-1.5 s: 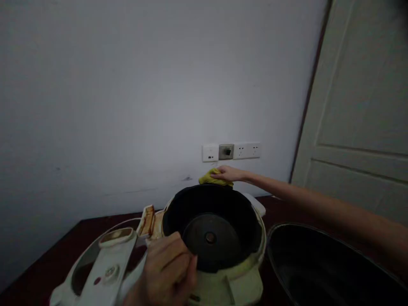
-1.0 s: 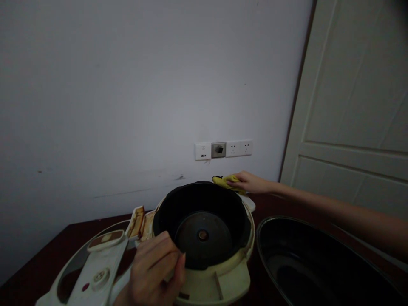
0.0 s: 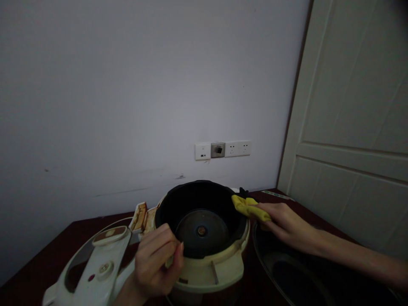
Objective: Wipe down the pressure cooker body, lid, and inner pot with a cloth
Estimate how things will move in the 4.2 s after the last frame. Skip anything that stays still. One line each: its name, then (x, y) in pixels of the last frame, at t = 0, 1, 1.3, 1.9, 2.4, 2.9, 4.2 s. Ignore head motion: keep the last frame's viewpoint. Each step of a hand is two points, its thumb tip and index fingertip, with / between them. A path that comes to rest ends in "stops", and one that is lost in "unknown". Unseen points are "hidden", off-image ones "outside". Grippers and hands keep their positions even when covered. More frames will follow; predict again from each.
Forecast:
yellow cleaning cloth: (250, 208) (232, 182) (164, 175) (147, 220) (158, 215) (153, 210) (156, 232)
orange and white pressure cooker body: (201, 240) (201, 240) (201, 240) (205, 242) (207, 243) (208, 242) (205, 249)
left hand: (180, 242)/(182, 260) (121, 229)/(134, 196) (137, 236)/(147, 204) (138, 234)/(146, 207) stops
right hand: (262, 218)/(252, 218) (228, 163)/(223, 172) (173, 182)/(169, 181) (152, 228)/(157, 226) (148, 212)/(159, 219) (153, 216)/(154, 214) (161, 241)/(159, 242)

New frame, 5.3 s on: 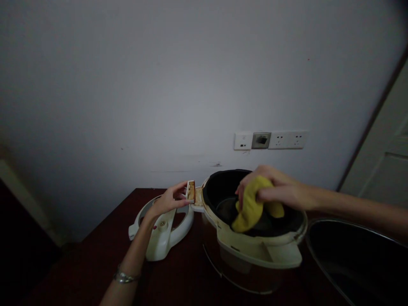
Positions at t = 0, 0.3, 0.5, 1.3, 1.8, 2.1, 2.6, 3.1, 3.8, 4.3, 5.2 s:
yellow cleaning cloth: hidden hidden (202, 174) (201, 194) (194, 189) (201, 196) (200, 172) (194, 190) (199, 197) (200, 186) (249, 178)
orange and white pressure cooker body: (252, 231) (252, 229) (253, 227) (255, 224) (255, 224) (255, 224) (254, 223) (253, 224) (252, 225) (252, 226) (254, 238)

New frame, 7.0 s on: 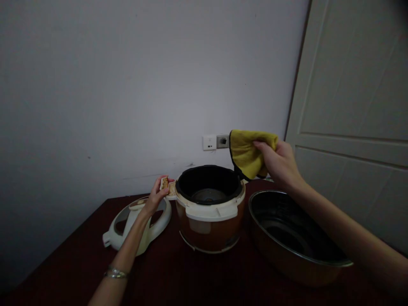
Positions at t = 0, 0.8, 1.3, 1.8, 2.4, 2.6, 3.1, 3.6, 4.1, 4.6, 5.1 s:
yellow cleaning cloth: (250, 154) (229, 231) (231, 239) (231, 235) (218, 250) (196, 243) (211, 252) (179, 219) (230, 241) (230, 249) (226, 263)
orange and white pressure cooker body: (210, 210) (214, 221) stops
right hand: (252, 143)/(246, 142) (228, 254)/(210, 244) (231, 259)/(215, 251) (228, 258)/(214, 240) (217, 278)/(202, 258) (192, 258)/(182, 243) (202, 279)/(193, 256) (174, 237)/(172, 220) (230, 260)/(215, 240) (233, 276)/(215, 252) (223, 297)/(209, 268)

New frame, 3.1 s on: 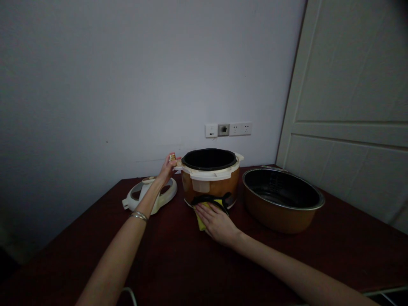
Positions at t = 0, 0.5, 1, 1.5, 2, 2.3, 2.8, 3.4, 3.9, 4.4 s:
yellow cleaning cloth: (209, 209) (184, 187) (224, 199) (224, 206) (220, 216) (193, 207) (207, 213) (242, 228) (257, 147) (245, 155)
right hand: (201, 226)/(194, 211) (180, 199)/(178, 188) (223, 213)/(212, 197) (225, 224)/(212, 207) (217, 236)/(207, 219) (185, 220)/(183, 206) (201, 231)/(195, 214) (240, 212)/(231, 210) (253, 132)/(252, 137) (240, 146)/(239, 155)

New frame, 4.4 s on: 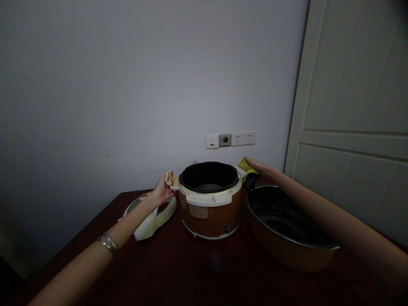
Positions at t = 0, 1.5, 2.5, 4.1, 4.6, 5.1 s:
yellow cleaning cloth: (248, 171) (252, 168) (251, 164) (246, 181) (241, 192) (231, 210)
orange and white pressure cooker body: (210, 200) (209, 201) (208, 202) (205, 201) (200, 206) (199, 202)
left hand: (170, 177)/(175, 180) (168, 177)/(172, 174) (168, 178)/(170, 173) (165, 167)/(176, 170) (172, 160)/(183, 163) (184, 156)/(192, 160)
right hand: (243, 161)/(242, 171) (250, 162)/(250, 167) (251, 159)/(251, 162) (236, 170)/(237, 173) unknown

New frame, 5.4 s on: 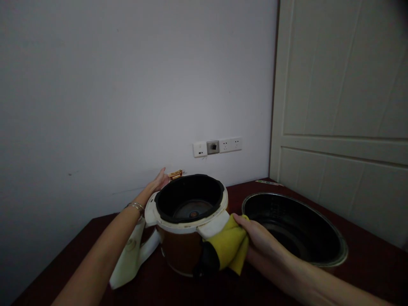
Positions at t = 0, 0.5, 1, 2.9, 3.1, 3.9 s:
yellow cleaning cloth: (227, 246) (240, 305) (195, 264) (206, 261) (207, 262) (208, 266)
orange and white pressure cooker body: (190, 225) (195, 230) (197, 233) (197, 237) stops
left hand: (167, 168)/(180, 174) (138, 203)/(148, 194) (147, 226)/(157, 223) (134, 236)/(143, 230) (146, 228)/(153, 220) (149, 227)/(153, 218)
right hand: (229, 215)/(222, 220) (240, 284)/(234, 275) (196, 287)/(177, 277) (210, 289)/(191, 269) (213, 289)/(193, 271) (215, 292)/(193, 271)

